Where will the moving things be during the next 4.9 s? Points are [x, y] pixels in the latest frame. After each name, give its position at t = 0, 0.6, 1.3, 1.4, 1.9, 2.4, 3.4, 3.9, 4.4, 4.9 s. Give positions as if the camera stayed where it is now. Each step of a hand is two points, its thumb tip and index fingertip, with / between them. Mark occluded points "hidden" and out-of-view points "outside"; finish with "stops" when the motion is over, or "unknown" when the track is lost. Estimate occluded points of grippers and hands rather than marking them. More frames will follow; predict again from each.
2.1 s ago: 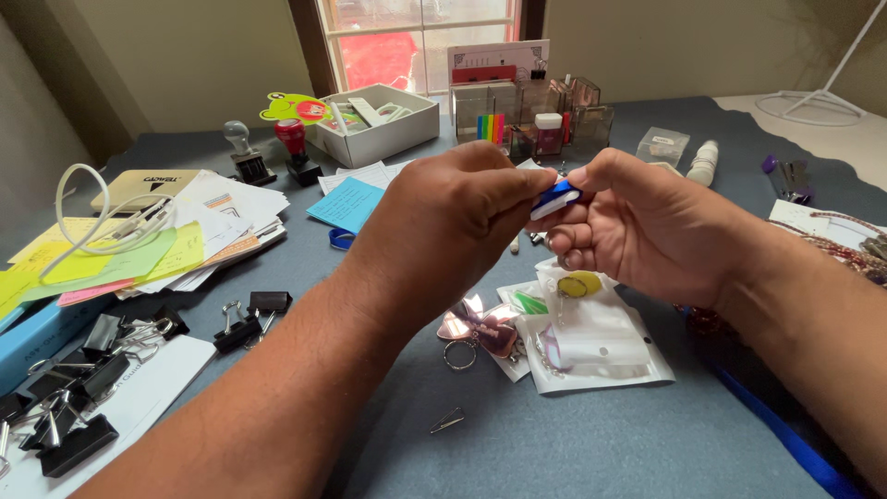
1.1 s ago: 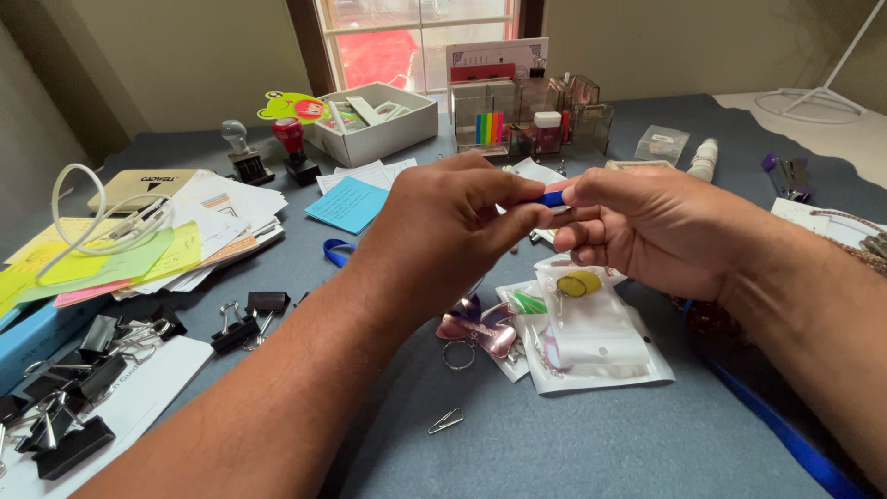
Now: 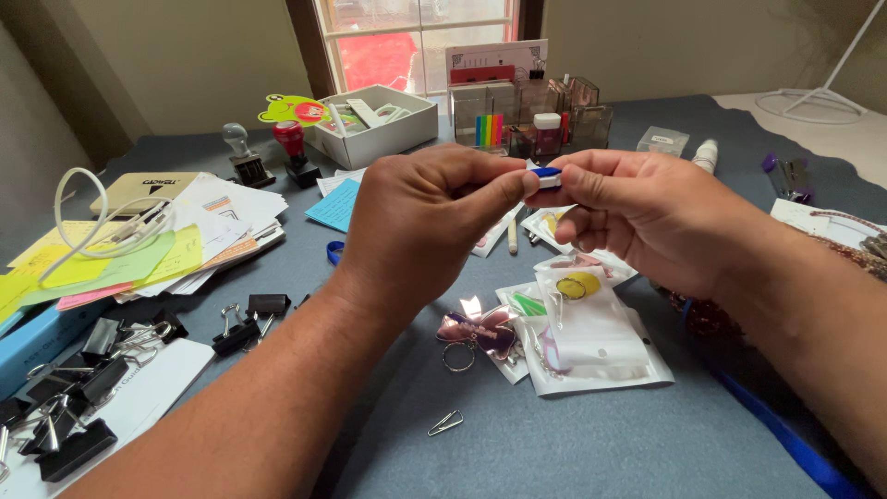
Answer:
blue lanyard with white clip: [546, 176] [540, 177] [542, 207] [548, 214] [542, 209] [544, 185] [557, 166] [558, 176] [558, 168] [550, 178]
left hand: [528, 183]/[529, 177] [537, 190]/[538, 171] [527, 194]/[527, 187] [534, 198]/[534, 194] [538, 190]/[522, 185] [542, 193]/[537, 185] [534, 194]/[542, 173] [539, 200]/[546, 178] [541, 184]/[541, 167] [527, 186]/[522, 205]
right hand: [571, 169]/[538, 181] [560, 179]/[537, 178] [560, 201]/[544, 219] [554, 202]/[547, 224] [557, 196]/[538, 207] [566, 181]/[539, 187] [586, 162]/[566, 147] [596, 157]/[558, 155] [589, 152]/[562, 169] [582, 161]/[555, 176]

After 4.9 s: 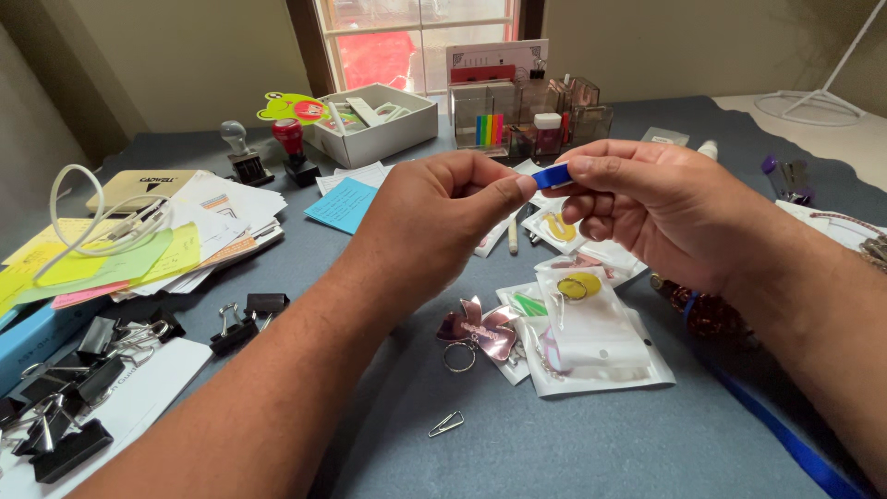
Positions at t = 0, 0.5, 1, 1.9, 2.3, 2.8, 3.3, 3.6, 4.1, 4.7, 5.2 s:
blue lanyard with white clip: [552, 177] [543, 181] [546, 182] [489, 199] [549, 190] [549, 191] [549, 192] [538, 189] stops
left hand: [528, 185]/[523, 204] [519, 180]/[526, 196] [520, 179]/[528, 202] [547, 191]/[538, 199] [544, 190]/[542, 194] [525, 188]/[524, 204] [531, 190]/[522, 204] [526, 181]/[518, 193] [529, 190]/[532, 194] [529, 189]/[527, 193] [520, 179]/[521, 189]
right hand: [584, 160]/[557, 175] [576, 162]/[552, 177] [582, 161]/[557, 164] [570, 181]/[528, 184] [571, 185]/[536, 184] [577, 180]/[545, 182] [578, 172]/[531, 187] [568, 185]/[529, 183] [575, 182]/[538, 186] [580, 186]/[540, 198] [575, 180]/[538, 195]

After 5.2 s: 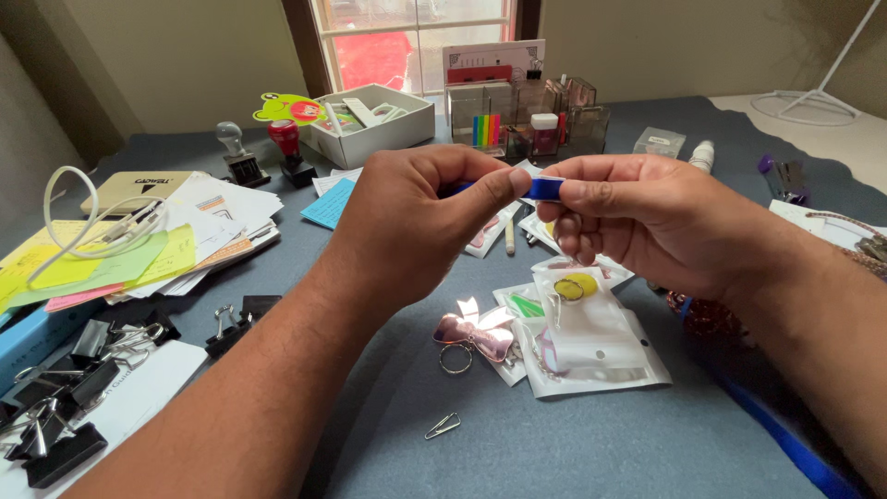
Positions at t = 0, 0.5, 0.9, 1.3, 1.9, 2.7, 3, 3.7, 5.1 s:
left hand: [521, 181]/[521, 190] [534, 181]/[533, 197] [541, 188]/[538, 188] [536, 198]/[530, 198] [519, 206]/[507, 180] [531, 208]/[526, 186] [527, 198]/[523, 187] [531, 196]/[529, 181] [547, 211]/[543, 191]
right hand: [576, 182]/[538, 196] [561, 179]/[529, 183] [570, 185]/[516, 177] [564, 179]/[531, 192] [569, 169]/[539, 188] [564, 179]/[533, 211] [581, 174]/[541, 164] [572, 187]/[542, 180] [581, 178]/[548, 187]

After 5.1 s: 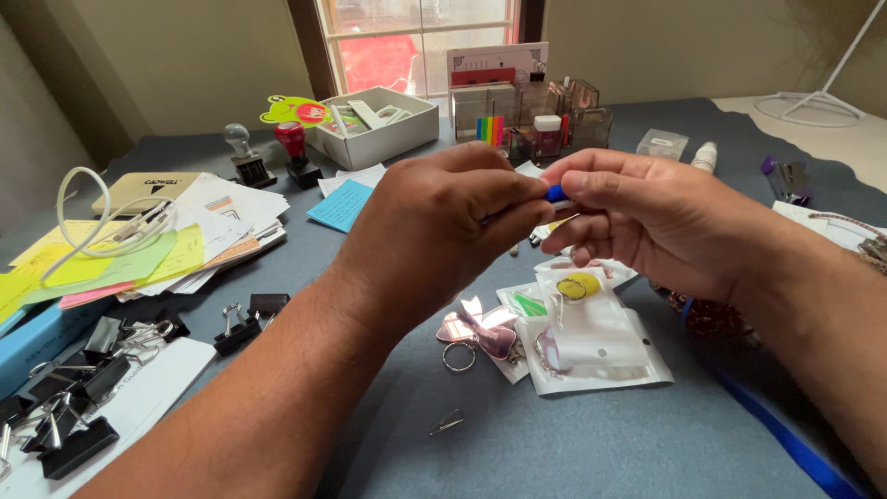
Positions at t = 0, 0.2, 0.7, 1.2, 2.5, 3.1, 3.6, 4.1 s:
blue lanyard with white clip: [556, 195] [552, 201] [544, 190] [546, 193] [532, 180] [539, 180] [549, 194] [531, 217]
left hand: [546, 210]/[542, 191] [549, 217]/[551, 191] [518, 216]/[524, 198] [468, 182]/[469, 179] [498, 177]/[475, 125] [538, 195]/[538, 173] [537, 167]/[534, 158] [542, 168]/[532, 176]
right hand: [580, 179]/[548, 188] [578, 188]/[548, 194] [579, 187]/[556, 177] [579, 192]/[563, 180] [572, 172]/[536, 175] [562, 182]/[540, 185] [573, 174]/[543, 191] [556, 203]/[547, 222]

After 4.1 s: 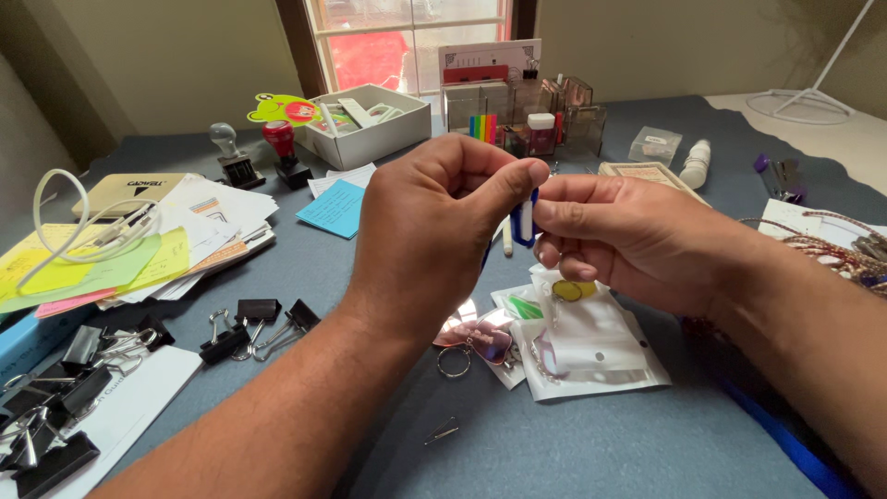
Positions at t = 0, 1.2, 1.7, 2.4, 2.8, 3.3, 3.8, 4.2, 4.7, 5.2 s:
blue lanyard with white clip: [524, 219] [540, 176] [542, 174] [535, 162] [538, 177] [528, 200] stops
left hand: [534, 169]/[524, 177] [536, 183]/[530, 172] [515, 184]/[519, 176] [516, 171]/[519, 160] [516, 164]/[521, 152] [518, 172]/[517, 175] [513, 187]/[515, 179] [511, 195]/[509, 184] [509, 193]/[507, 190] [508, 196]/[514, 189]
right hand: [549, 204]/[540, 223] [564, 171]/[540, 169] [572, 158]/[549, 169] [560, 158]/[536, 161] [564, 179]/[547, 177] [541, 205]/[505, 190] [549, 185]/[516, 181] [548, 188]/[521, 187] [545, 187]/[516, 186] [544, 177]/[521, 170]

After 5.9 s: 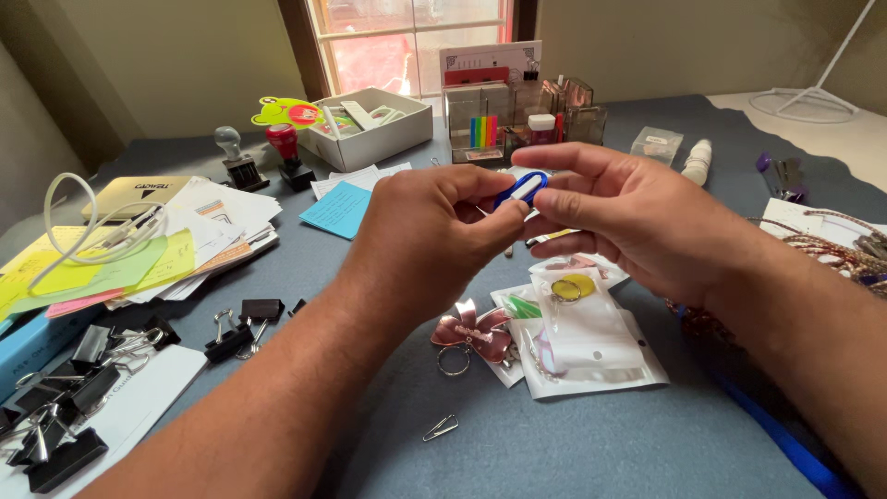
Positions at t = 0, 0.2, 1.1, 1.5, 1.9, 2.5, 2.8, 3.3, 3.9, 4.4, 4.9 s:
blue lanyard with white clip: [523, 190] [519, 196] [513, 214] [515, 221] [512, 216] [521, 213] [516, 223] [506, 235] [511, 214] [508, 231] [504, 249]
left hand: [523, 210]/[514, 186] [519, 211]/[512, 192] [512, 228]/[505, 214] [516, 237]/[511, 193] [514, 238]/[507, 214] [518, 232]/[514, 213] [515, 244]/[509, 225] [505, 255]/[496, 233] [506, 240]/[474, 160] [511, 264]/[474, 183] [504, 274]/[487, 227]
right hand: [549, 193]/[516, 166] [539, 200]/[514, 192] [524, 227]/[511, 212] [526, 234]/[521, 220] [528, 231]/[522, 214] [532, 228]/[523, 221] [527, 242]/[519, 233] [516, 252]/[500, 233] [535, 235]/[515, 202] [529, 241]/[506, 222] [519, 266]/[490, 243]

